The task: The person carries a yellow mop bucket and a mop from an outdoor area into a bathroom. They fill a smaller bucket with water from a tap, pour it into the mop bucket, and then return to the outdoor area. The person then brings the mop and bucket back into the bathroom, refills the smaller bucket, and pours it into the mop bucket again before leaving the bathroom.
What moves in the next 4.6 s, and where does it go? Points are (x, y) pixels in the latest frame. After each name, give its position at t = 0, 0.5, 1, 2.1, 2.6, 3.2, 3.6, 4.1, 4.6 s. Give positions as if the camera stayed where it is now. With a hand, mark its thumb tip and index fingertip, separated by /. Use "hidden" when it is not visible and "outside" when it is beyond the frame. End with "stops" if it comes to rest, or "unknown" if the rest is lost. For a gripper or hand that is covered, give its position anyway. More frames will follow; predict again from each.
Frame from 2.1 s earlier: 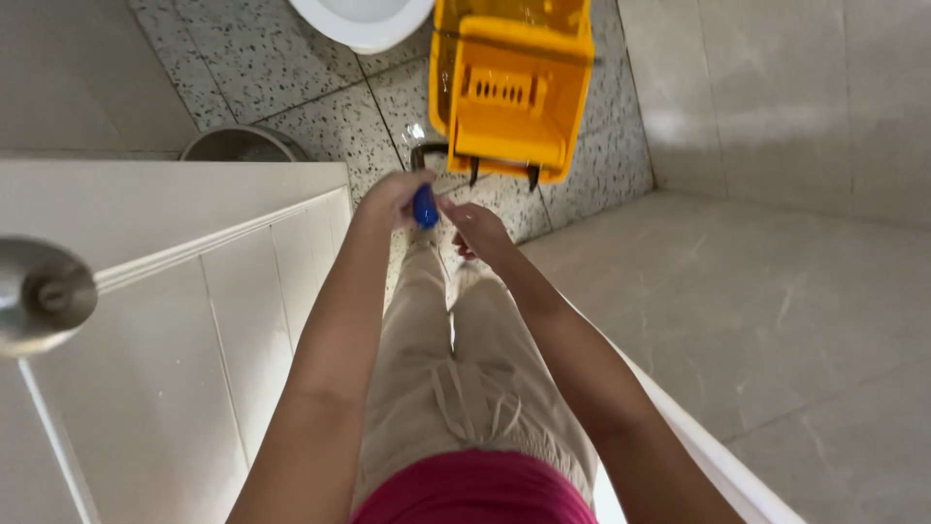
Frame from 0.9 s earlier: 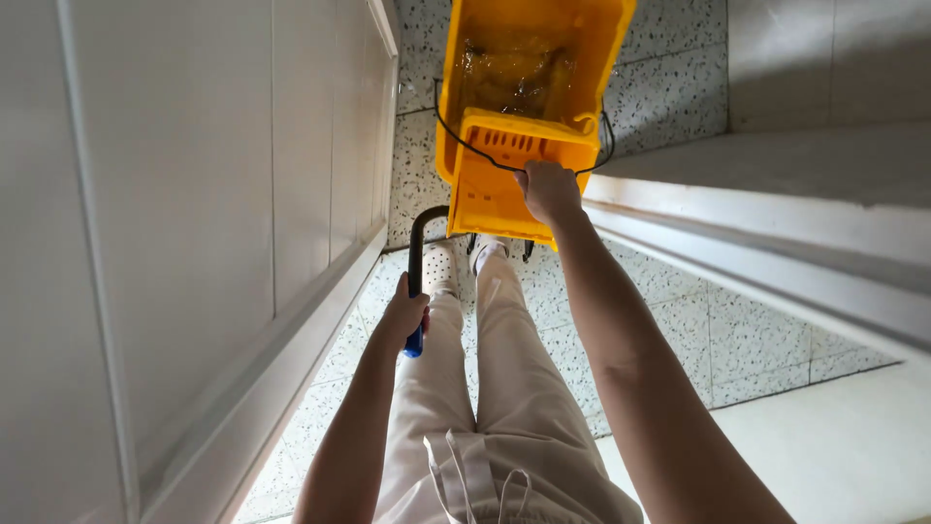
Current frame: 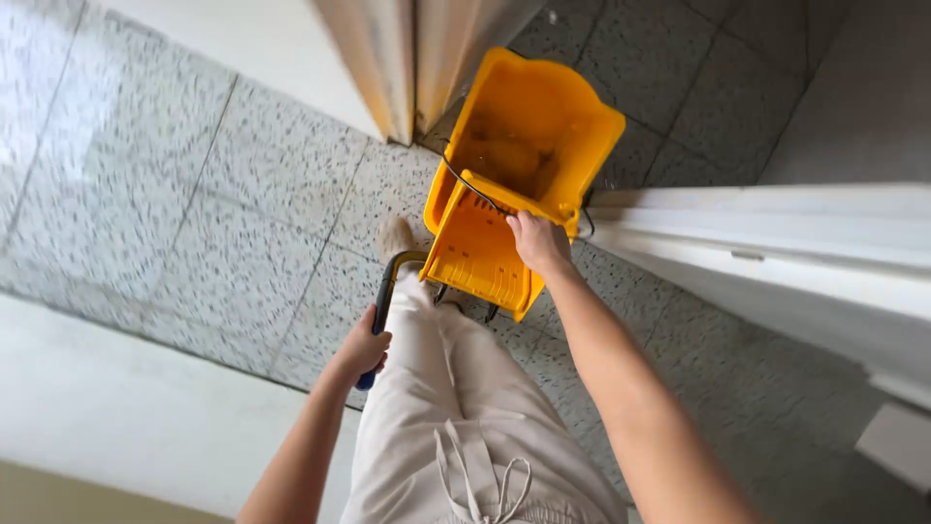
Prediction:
yellow mop bucket with wringer: (516, 182) (414, 292) (292, 355) (84, 164) outside outside outside outside outside
black wire bucket handle: (516, 218) (415, 339) (308, 379) (101, 180) outside outside outside outside outside
left hand: (388, 340)/(371, 308) (348, 481)/(332, 458) outside/(371, 518) (267, 318)/(270, 319) (116, 209)/(133, 215) outside outside outside outside
right hand: (509, 219)/(521, 225) (407, 343)/(426, 342) (300, 392)/(326, 378) (93, 194)/(101, 186) outside outside outside outside outside

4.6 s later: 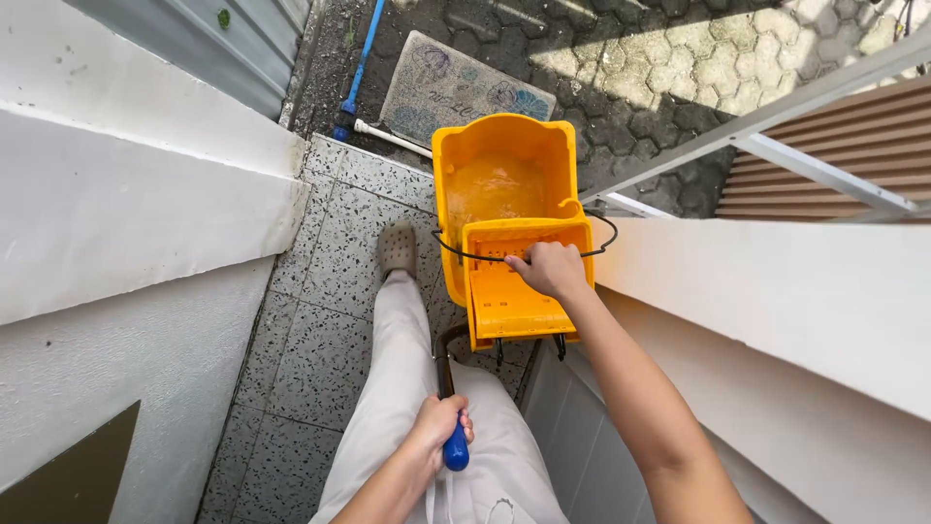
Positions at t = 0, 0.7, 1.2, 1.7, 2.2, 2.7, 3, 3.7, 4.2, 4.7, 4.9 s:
yellow mop bucket with wringer: (512, 226) (481, 20) outside outside outside outside outside outside outside outside outside
black wire bucket handle: (524, 261) (505, 38) outside outside outside outside outside outside outside outside outside
left hand: (466, 403)/(461, 408) (423, 133)/(421, 136) outside outside outside outside (451, 2)/outside outside outside outside outside
right hand: (509, 261)/(536, 270) (528, 21)/(559, 44) outside outside outside outside outside outside outside outside outside

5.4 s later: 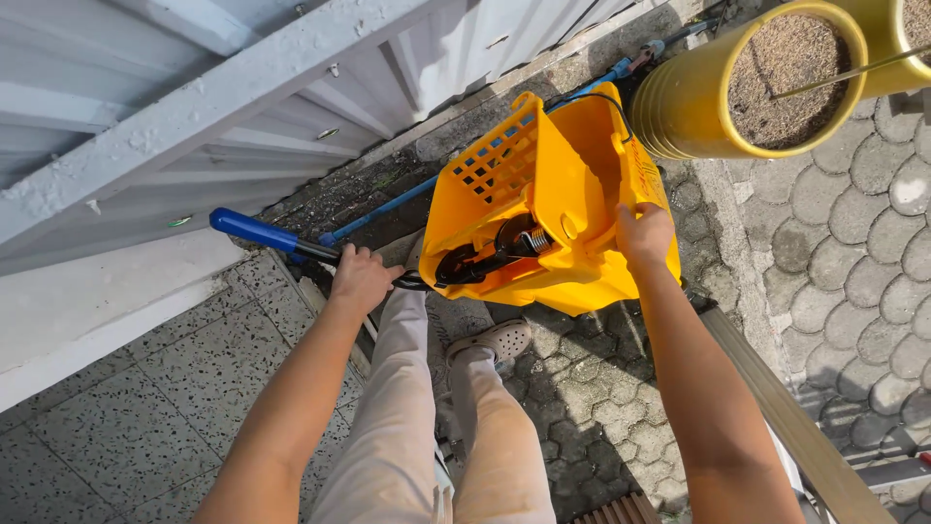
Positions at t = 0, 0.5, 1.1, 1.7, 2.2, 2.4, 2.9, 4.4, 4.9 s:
yellow mop bucket with wringer: (550, 207) (526, 187) (572, 251) (752, 312) (726, 284) (736, 253) (840, 239) outside outside
black wire bucket handle: (599, 96) (551, 68) (681, 161) (930, 307) (922, 267) outside outside outside outside
left hand: (389, 284)/(398, 273) (361, 283)/(369, 270) (418, 340)/(411, 321) (768, 274)/(767, 262) (735, 204)/(742, 195) (736, 167)/(742, 160) (868, 196)/(874, 172) (917, 210)/(870, 185) (894, 229)/(856, 211)
right hand: (620, 206)/(629, 214) (579, 189)/(591, 193) (654, 306)/(668, 311) (764, 396)/(757, 393) (722, 354)/(714, 363) (758, 335)/(756, 344) (920, 304)/(917, 317) outside outside

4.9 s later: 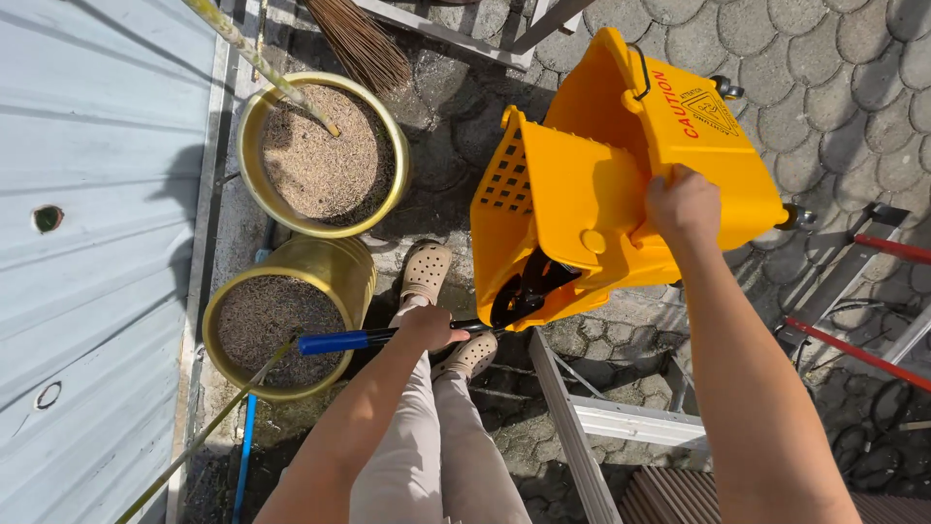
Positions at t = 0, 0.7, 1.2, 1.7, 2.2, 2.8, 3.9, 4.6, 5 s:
yellow mop bucket with wringer: (618, 182) (567, 226) (553, 220) (573, 249) (555, 220) (548, 217) (548, 233) stops
black wire bucket handle: (637, 58) (642, 106) (687, 118) (597, 45) (597, 45) (597, 45) (624, 30) (697, 8) (889, 77)
left hand: (467, 336)/(437, 334) (407, 314)/(404, 310) (422, 316)/(414, 307) (482, 307)/(471, 285) (479, 186)/(470, 170) (597, 192)/(614, 153) (672, 105)/(658, 91) (706, 105)/(697, 125) (798, 201)/(770, 183)
right hand: (655, 183)/(671, 166) (599, 325)/(603, 321) (594, 345)/(594, 335) (634, 346)/(618, 339) (630, 340)/(617, 333) (718, 312)/(713, 304) (661, 72)/(658, 75) (729, 25)/(723, 31) (875, 22)/(852, 32)

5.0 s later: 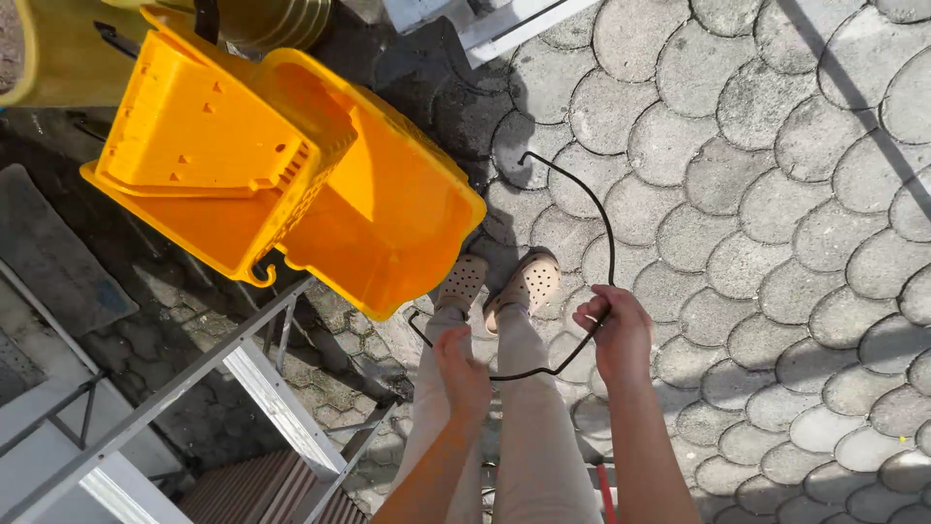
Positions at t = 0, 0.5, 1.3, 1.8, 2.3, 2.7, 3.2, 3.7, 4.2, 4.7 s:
black wire bucket handle: (585, 342) (487, 292) (451, 287) (463, 261) (447, 228) (453, 280) (420, 268) stops
left hand: (467, 364)/(467, 330) (363, 333)/(359, 307) (297, 317)/(274, 309) (296, 320)/(275, 316) (287, 308)/(264, 303) (345, 332)/(315, 320) (203, 288)/(165, 299) (599, 338)/(597, 295) outside outside
right hand: (611, 289)/(603, 282) (488, 205)/(482, 201) (426, 229)/(426, 224) (412, 215)/(421, 208) (364, 208)/(378, 189) (434, 309)/(459, 279) (442, 345)/(449, 322) (698, 358)/(696, 330) outside outside

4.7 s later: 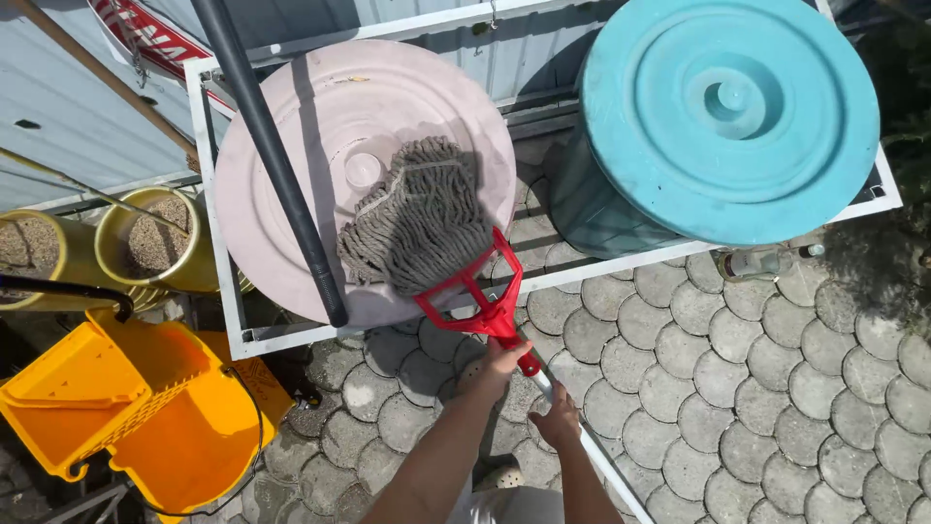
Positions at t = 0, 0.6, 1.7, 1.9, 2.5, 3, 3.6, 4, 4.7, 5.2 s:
yellow mop bucket with wringer: (145, 408) (145, 408) (145, 408) (145, 408) (145, 408) (145, 408) (132, 419) (170, 389) (48, 406) outside
black wire bucket handle: (256, 463) (256, 463) (256, 463) (256, 463) (256, 463) (255, 476) (302, 454) (339, 439) (84, 386) (65, 369)
string mop with red clamp and white pole: (550, 390) (600, 447) outside outside (150, 415) outside outside (52, 367) outside outside
left hand: (528, 343)/(514, 327) (562, 377)/(535, 367) outside outside outside outside (203, 481)/(208, 485) (254, 452)/(269, 469) outside outside
right hand: (528, 414)/(559, 378) (594, 440)/(607, 428) outside outside/(250, 508) (174, 442)/(176, 430) outside (13, 315)/(7, 302) (48, 279)/(58, 261) (106, 399)/(107, 380) outside

